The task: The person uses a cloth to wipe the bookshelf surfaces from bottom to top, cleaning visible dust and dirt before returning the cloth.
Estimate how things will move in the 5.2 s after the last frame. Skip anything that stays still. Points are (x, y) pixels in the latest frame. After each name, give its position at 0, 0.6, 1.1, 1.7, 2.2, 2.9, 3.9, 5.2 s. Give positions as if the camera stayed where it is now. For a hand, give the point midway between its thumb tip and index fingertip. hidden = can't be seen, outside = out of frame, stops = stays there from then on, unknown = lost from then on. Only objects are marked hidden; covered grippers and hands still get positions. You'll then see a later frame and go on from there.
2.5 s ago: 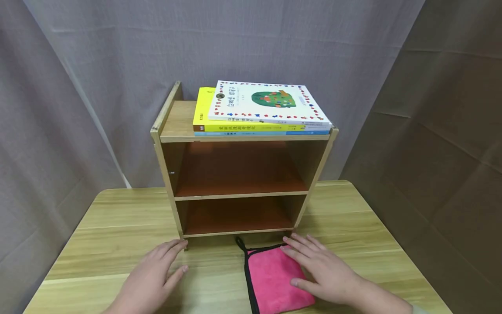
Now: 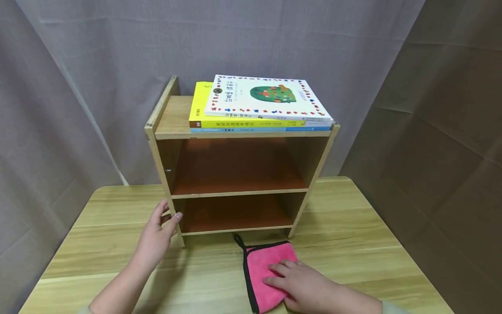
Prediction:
pink cloth with black trim: (273, 276) (271, 266) (263, 254) (256, 244) (245, 242) (228, 241) (208, 241) (199, 245)
right hand: (282, 286) (276, 274) (270, 261) (261, 249) (248, 244) (232, 240) (213, 238) (201, 250)

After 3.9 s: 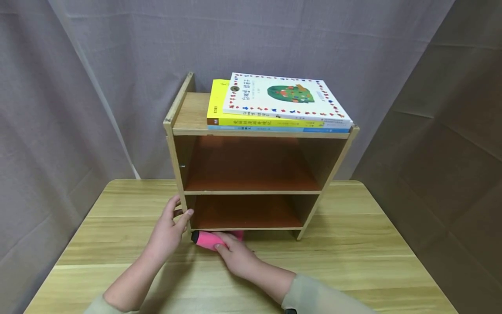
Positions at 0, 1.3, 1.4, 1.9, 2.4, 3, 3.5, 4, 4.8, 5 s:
pink cloth with black trim: (217, 239) (208, 242) (208, 242) (209, 243) (213, 244) (231, 246) (246, 249) (260, 247) (278, 244) (279, 244)
right hand: (222, 236) (209, 247) (210, 248) (215, 248) (223, 246) (242, 251) (258, 256) (274, 254) (288, 250) (290, 249)

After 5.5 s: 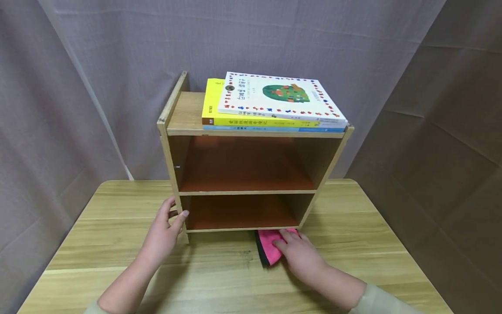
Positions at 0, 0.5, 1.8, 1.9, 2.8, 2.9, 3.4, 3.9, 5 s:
pink cloth with black trim: (276, 242) (275, 241) (274, 245) (274, 245) (273, 243) (273, 243) (281, 248) (298, 252) (338, 254)
right hand: (287, 246) (283, 243) (284, 249) (283, 248) (284, 246) (285, 246) (295, 254) (314, 258) (354, 252)

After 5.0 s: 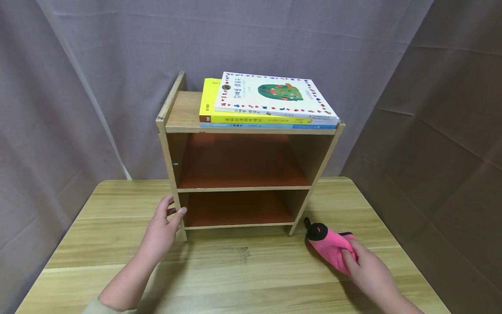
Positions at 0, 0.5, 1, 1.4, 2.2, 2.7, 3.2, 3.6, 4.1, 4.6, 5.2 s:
pink cloth with black trim: (333, 249) (318, 237) (306, 240) (301, 242) (296, 243) (296, 243) (297, 241) (297, 238) (292, 235) (286, 226) (282, 226)
right hand: (348, 247) (333, 229) (313, 236) (305, 233) (305, 231) (310, 230) (306, 230) (305, 228) (293, 227) (281, 232) (275, 235)

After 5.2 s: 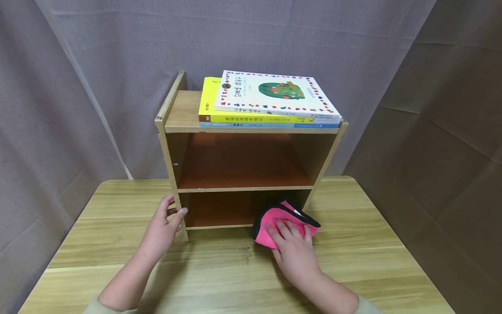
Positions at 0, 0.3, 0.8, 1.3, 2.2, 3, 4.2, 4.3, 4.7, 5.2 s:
pink cloth with black trim: (284, 226) (279, 226) (274, 227) (266, 227) (254, 228) (245, 229) (236, 229) (236, 229) (234, 230) (232, 230)
right hand: (277, 236) (274, 236) (266, 238) (256, 240) (243, 242) (235, 242) (225, 242) (225, 243) unknown

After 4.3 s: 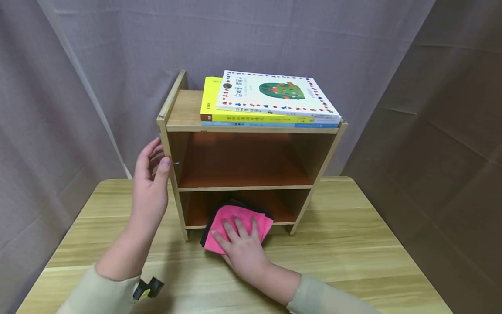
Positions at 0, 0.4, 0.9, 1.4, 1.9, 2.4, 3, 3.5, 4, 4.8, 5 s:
pink cloth with black trim: (236, 229) (234, 229) (232, 229) (225, 229) (218, 229) (213, 229) (207, 234) (204, 238) (205, 247) (210, 252) (212, 252)
left hand: (173, 149) (174, 121) (179, 112) stops

